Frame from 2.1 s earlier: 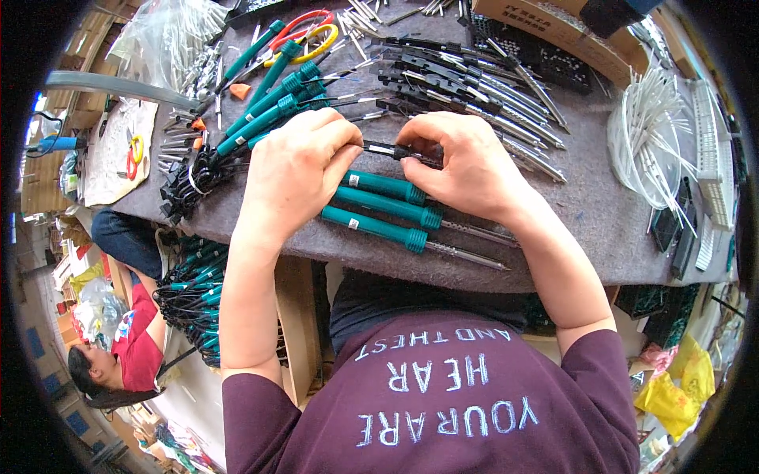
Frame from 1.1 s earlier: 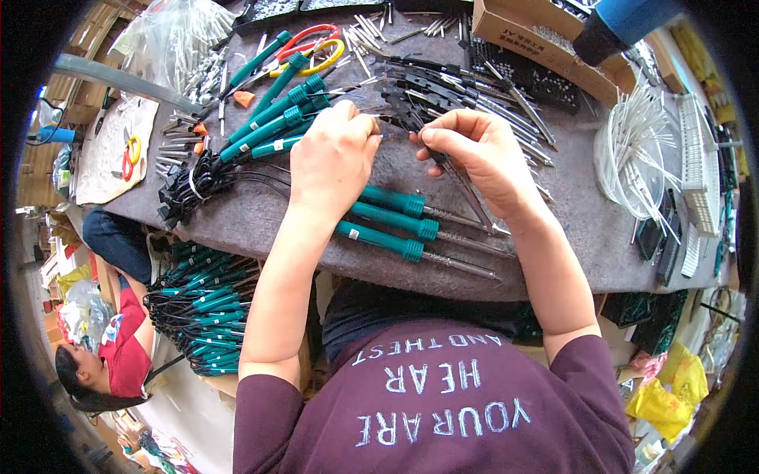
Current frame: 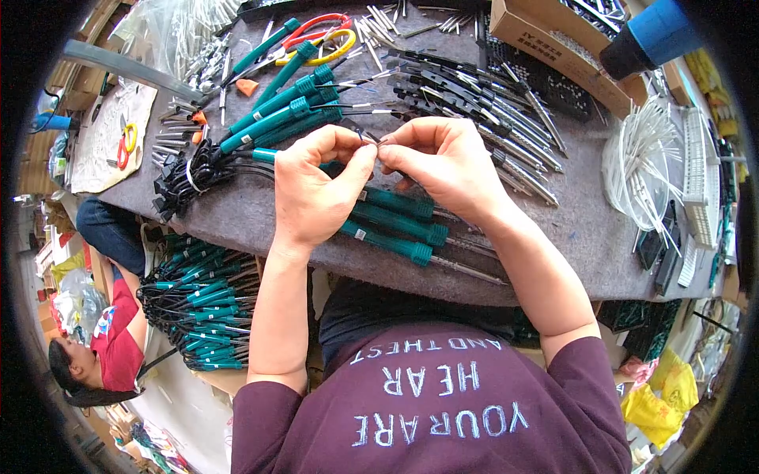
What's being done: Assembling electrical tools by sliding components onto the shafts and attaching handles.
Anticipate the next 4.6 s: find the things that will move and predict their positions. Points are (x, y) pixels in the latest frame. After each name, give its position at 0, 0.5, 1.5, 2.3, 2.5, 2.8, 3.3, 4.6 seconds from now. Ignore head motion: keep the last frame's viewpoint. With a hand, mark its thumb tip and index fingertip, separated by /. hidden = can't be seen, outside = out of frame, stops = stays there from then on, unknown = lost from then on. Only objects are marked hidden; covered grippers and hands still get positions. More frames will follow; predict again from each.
heating element with metal shaft and black bracket: (425, 190) (414, 162) (419, 168) (427, 165) (424, 166) (423, 159) (427, 171) (438, 175)
left hand: (370, 150)/(368, 148) (368, 146)/(363, 157) (370, 156)/(367, 169) (377, 150)/(374, 155) (376, 149)/(371, 160) (371, 155)/(370, 165) (383, 154)/(382, 157) (384, 162)/(380, 162)
right hand: (384, 153)/(378, 155) (383, 154)/(382, 141) (385, 164)/(390, 157) (391, 168)/(395, 152) (389, 178)/(392, 159) (386, 165)/(389, 150) (391, 151)/(397, 145) (396, 168)/(398, 161)

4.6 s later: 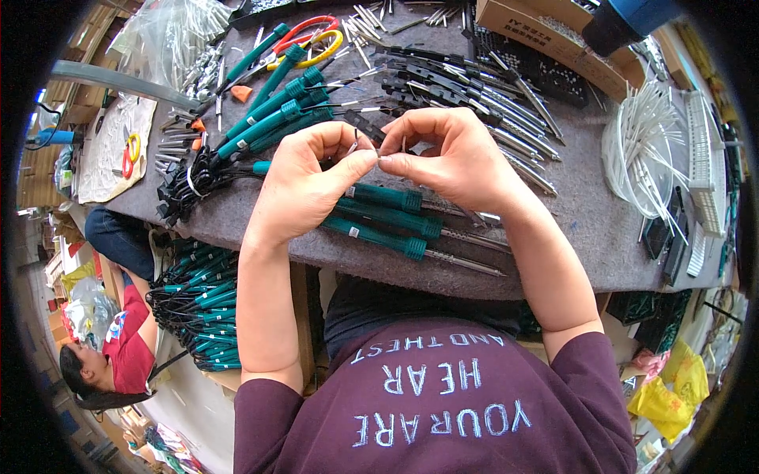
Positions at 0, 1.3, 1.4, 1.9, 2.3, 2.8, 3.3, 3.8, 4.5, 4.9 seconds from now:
heating element with metal shaft and black bracket: (429, 168) (438, 174) (439, 175) (438, 175) (439, 179) (440, 181) (440, 182) (438, 181) (435, 178) (436, 175)
right hand: (385, 163)/(388, 157) (399, 168)/(397, 160) (399, 169)/(397, 164) (396, 170)/(395, 161) (400, 172)/(395, 158) (401, 171)/(398, 161) (395, 146)/(384, 146) (387, 145)/(385, 148) (379, 152)/(390, 156) (390, 155)/(389, 152)

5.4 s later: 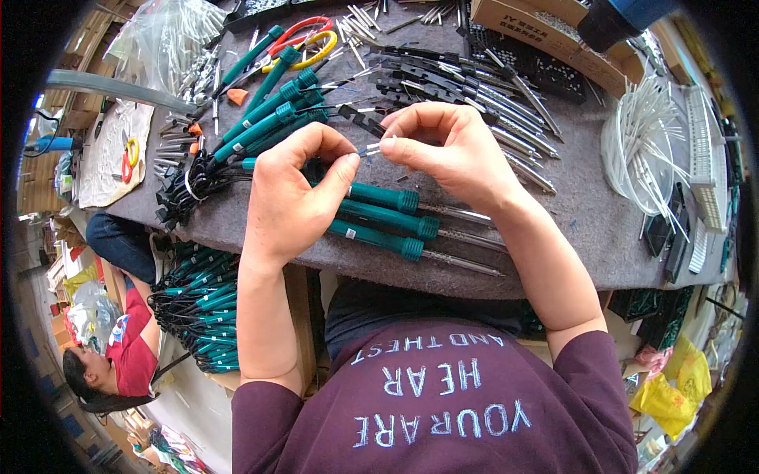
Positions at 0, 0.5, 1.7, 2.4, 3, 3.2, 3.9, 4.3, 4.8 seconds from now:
heating element with metal shaft and black bracket: (420, 154) (414, 160) (424, 193) (426, 189) (416, 165) (415, 163) (409, 150) (415, 165) (417, 172)
left hand: (350, 158)/(345, 152) (357, 158)/(354, 153) (355, 158)/(350, 158) (344, 163)/(343, 157) (354, 158)/(350, 157) (358, 157)/(355, 156) (356, 142)/(356, 139) (360, 147)/(357, 145) (362, 152)/(361, 154)
right hand: (385, 149)/(386, 145) (380, 152)/(385, 144) (379, 166)/(373, 163) (380, 174)/(379, 166) (373, 162)/(372, 147) (372, 159)/(373, 145) (377, 147)/(383, 134) (378, 152)/(380, 147) (384, 148)/(386, 132)

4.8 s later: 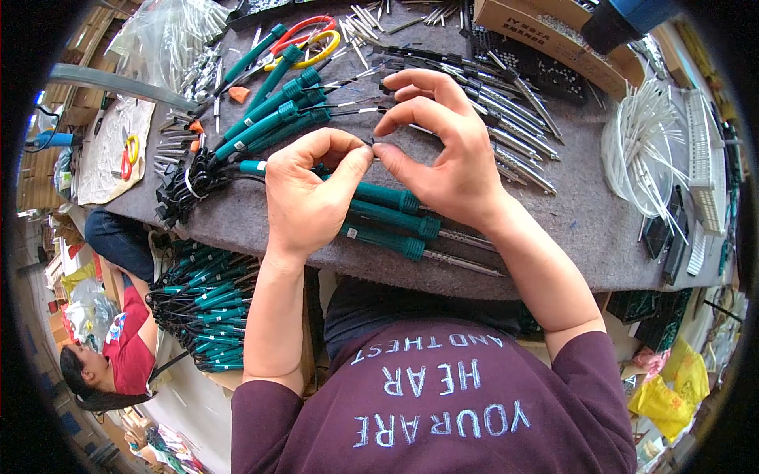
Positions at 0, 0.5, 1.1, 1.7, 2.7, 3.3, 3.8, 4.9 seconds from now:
heating element with metal shaft and black bracket: (420, 172) (421, 153) (420, 168) (426, 165) (429, 163) (431, 163) (434, 169) (432, 172)
left hand: (365, 151)/(364, 153) (370, 141)/(365, 134) (368, 151)/(366, 149) (362, 144)/(362, 142) (371, 147)/(364, 151) (374, 150)/(363, 153) (372, 152)/(363, 153) (362, 149)/(356, 144)
right hand: (387, 147)/(390, 132) (391, 142)/(394, 129) (391, 157)/(393, 142) (384, 159)/(384, 144) (387, 154)/(391, 149) (391, 153)/(396, 147) (395, 157)/(391, 155) (394, 176)/(388, 164)

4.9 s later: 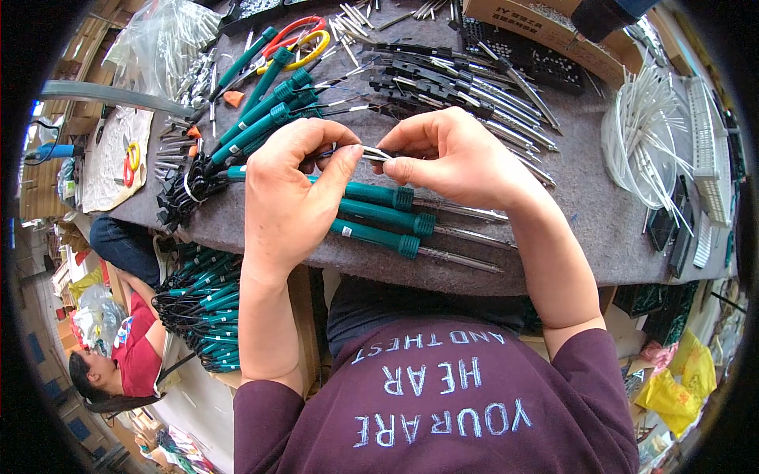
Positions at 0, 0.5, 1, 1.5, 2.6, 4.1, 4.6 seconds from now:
heating element with metal shaft and black bracket: (425, 168) (424, 166) (424, 166) (424, 167) (425, 169) (415, 149) (420, 163)
teal soldering iron handle with cord: (270, 175) (269, 175) (270, 174) (269, 175) (266, 170) (259, 163) (272, 160)
left hand: (352, 148)/(346, 144) (351, 160)/(347, 153) (352, 160)/(344, 152) (352, 167)/(342, 159) (350, 152)/(350, 144) (340, 144)/(330, 140) (280, 177)/(283, 151)
right hand: (386, 174)/(381, 162) (385, 176)/(379, 166) (385, 176)/(381, 165) (379, 175)/(379, 171) (373, 165)/(376, 170) (387, 145)/(393, 142) (390, 164)/(399, 175)

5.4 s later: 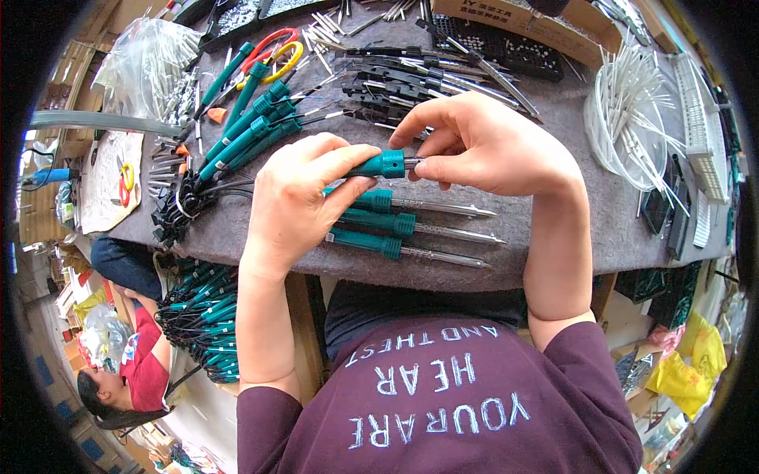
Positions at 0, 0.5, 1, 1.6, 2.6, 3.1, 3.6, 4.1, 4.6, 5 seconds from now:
heating element with metal shaft and black bracket: (433, 164) (443, 188) (443, 188) (443, 188) (443, 188) (443, 188) hidden hidden hidden hidden
teal soldering iron handle with cord: (362, 167) (361, 183) stops
heating element with metal shaft and black bracket: hidden (439, 142) (449, 144) (412, 141) (395, 117) (379, 157) (373, 174) (378, 156) (373, 151) (371, 151)
teal soldering iron handle with cord: hidden (257, 147) (257, 147) (257, 147) (250, 161) (258, 177) stops
left hand: (366, 180)/(370, 152) (387, 140)/(387, 127) (410, 141)/(408, 120) (369, 153)/(373, 128) (343, 131)/(341, 123) (321, 160)/(319, 152) (324, 158)/(320, 148) (322, 157)/(316, 145) (324, 154)/(320, 151) (322, 155)/(318, 155)
right hand: (427, 171)/(405, 146) (475, 140)/(478, 127) (468, 150)/(469, 137) (422, 159)/(417, 119) (376, 94)/(374, 100) (346, 137)/(351, 139) (335, 152)/(338, 157) (341, 136)/(344, 144) (341, 139)/(342, 140) (338, 159)/(342, 146)

